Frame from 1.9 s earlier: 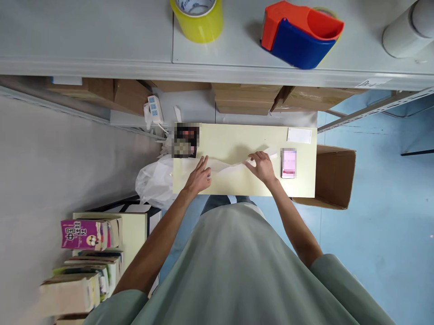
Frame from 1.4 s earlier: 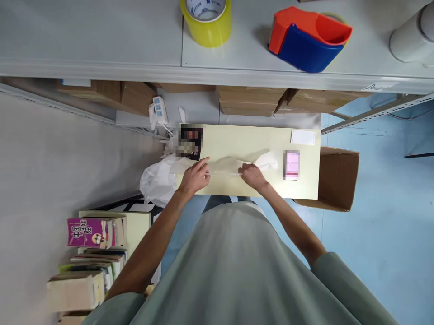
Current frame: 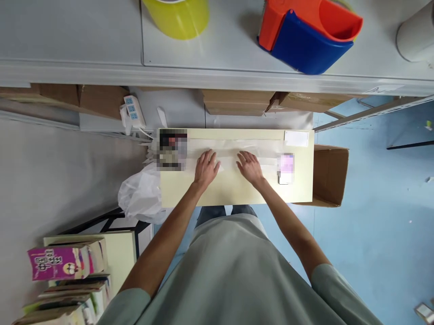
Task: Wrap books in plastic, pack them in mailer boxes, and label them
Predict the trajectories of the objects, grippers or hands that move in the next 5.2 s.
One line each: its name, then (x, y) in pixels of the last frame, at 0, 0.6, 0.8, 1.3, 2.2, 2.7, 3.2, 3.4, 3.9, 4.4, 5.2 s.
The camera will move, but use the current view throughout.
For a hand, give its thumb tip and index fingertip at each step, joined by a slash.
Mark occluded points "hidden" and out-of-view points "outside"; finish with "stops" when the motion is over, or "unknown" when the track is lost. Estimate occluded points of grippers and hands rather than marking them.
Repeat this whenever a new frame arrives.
black crossword book: (172, 148) (172, 148) (172, 148) (172, 148) (172, 148) (172, 148) (172, 148) (172, 148) (175, 152) (152, 149) (205, 161)
left hand: (218, 162)/(216, 152) (218, 172)/(214, 157) (219, 165)/(215, 153) (219, 160)/(212, 146) (218, 160)/(211, 147) (217, 157)/(211, 144) (217, 155)/(208, 140) (197, 151)/(185, 137) (166, 155)/(161, 153) (145, 153)/(142, 156) (194, 165)/(194, 166)
right hand: (238, 162)/(237, 153) (249, 183)/(249, 170) (246, 178)/(248, 165) (238, 163)/(243, 148) (250, 164)/(260, 149) (245, 160)/(254, 145) (239, 157)/(247, 141) (232, 156)/(241, 140) (182, 162)/(186, 147) (181, 163)/(185, 149) (212, 163)/(216, 167)

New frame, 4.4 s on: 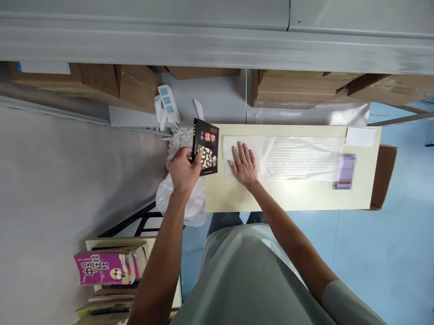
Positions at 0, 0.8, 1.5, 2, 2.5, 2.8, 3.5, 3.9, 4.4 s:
translucent plastic wrapping sheet: (285, 158) (288, 159) (289, 157) (300, 159) (298, 158) (305, 158) (315, 158) (305, 156) (300, 159)
black crossword book: (205, 147) (254, 160) (253, 159) (253, 159) (253, 157) (262, 155) (279, 156) (277, 157) (271, 158)
left hand: (200, 152)/(195, 155) (244, 165)/(243, 165) (229, 164)/(227, 165) (253, 165)/(249, 159) (252, 162)/(243, 159) (266, 171)/(264, 157) (297, 177)/(298, 162) (268, 164)/(266, 161) (278, 172)/(275, 168)
right hand: (230, 162)/(233, 146) (268, 163)/(266, 167) (267, 162)/(265, 164) (266, 162)/(264, 164) (267, 163)/(267, 152) (269, 162)/(267, 152) (297, 145)/(296, 138) (296, 166)/(290, 158) (274, 170)/(270, 159)

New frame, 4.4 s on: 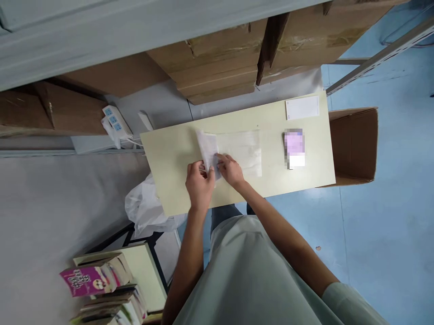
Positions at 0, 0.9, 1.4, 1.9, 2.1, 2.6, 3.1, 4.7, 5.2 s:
translucent plastic wrapping sheet: (232, 149) (235, 155) (207, 157) (226, 147) (226, 152) (176, 153) (165, 153) (168, 155) (168, 155)
black crossword book: (210, 154) (231, 157) (207, 159) (226, 149) (226, 152) (177, 153) (166, 153) stops
left hand: (210, 168)/(206, 165) (223, 161)/(220, 162) (214, 173)/(209, 165) (237, 159)/(231, 150) (221, 167)/(217, 159) (170, 169)/(167, 159) (158, 169)/(157, 162) outside outside
right hand: (220, 165)/(214, 155) (246, 166)/(240, 159) (223, 166)/(219, 165) (251, 158)/(250, 155) (249, 158)/(246, 155) (200, 163)/(197, 159) (189, 163)/(186, 159) outside outside

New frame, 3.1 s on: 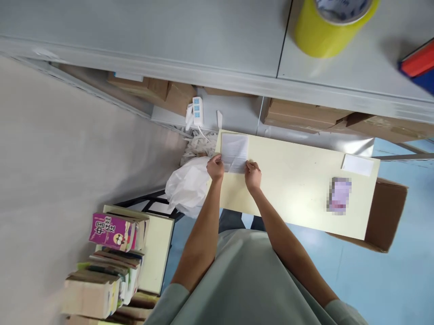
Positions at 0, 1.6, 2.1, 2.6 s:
left hand: (221, 161)/(221, 155) outside outside outside
right hand: (247, 167)/(244, 162) outside outside outside

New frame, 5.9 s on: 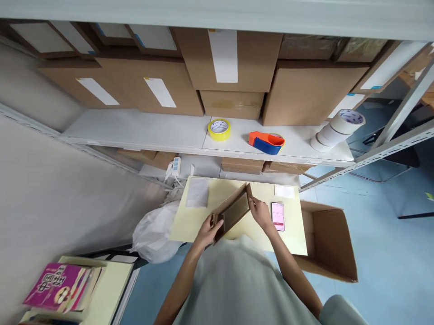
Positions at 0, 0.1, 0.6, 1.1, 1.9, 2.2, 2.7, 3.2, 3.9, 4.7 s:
small cardboard mailer box: (232, 212) (236, 211) (242, 212) (240, 212) (239, 216) (240, 218) (240, 217) (237, 210) (234, 207) (232, 208)
right hand: (251, 199)/(249, 206) (256, 202)/(253, 207) (268, 212)/(263, 208) (259, 213)/(261, 209) (257, 223)/(263, 200) (257, 219)/(257, 204) (257, 220)/(256, 215) (255, 213)/(253, 210) (250, 209)/(252, 208) (248, 211)/(250, 211)

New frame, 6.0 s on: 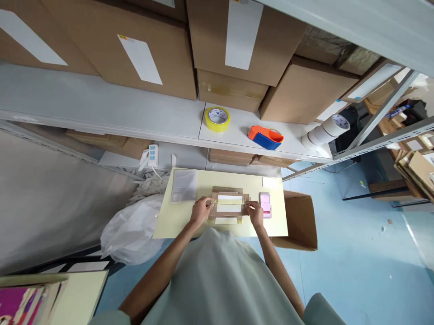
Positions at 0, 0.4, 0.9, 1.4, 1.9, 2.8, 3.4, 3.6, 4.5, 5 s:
orange and blue tape dispenser: (266, 138) (266, 138) (264, 137) (246, 168) (235, 190) (237, 209) (216, 211) (218, 210) (225, 217) (255, 213)
left hand: (212, 204)/(214, 202) (213, 200)/(216, 197) (238, 157)/(239, 158) (206, 184)/(208, 174) (200, 193)/(203, 190) (196, 205)/(199, 206) (209, 204)/(209, 207) (213, 202)/(214, 203) (217, 208)/(220, 198) (218, 209)/(220, 198)
right hand: (247, 204)/(246, 205) (249, 199)/(247, 199) (259, 139)/(268, 135) (241, 177)/(249, 167) (232, 198)/(235, 193) (229, 213)/(250, 214) (207, 211)/(233, 215) (210, 209)/(232, 215) (218, 215)/(236, 220) (247, 212)/(261, 217)

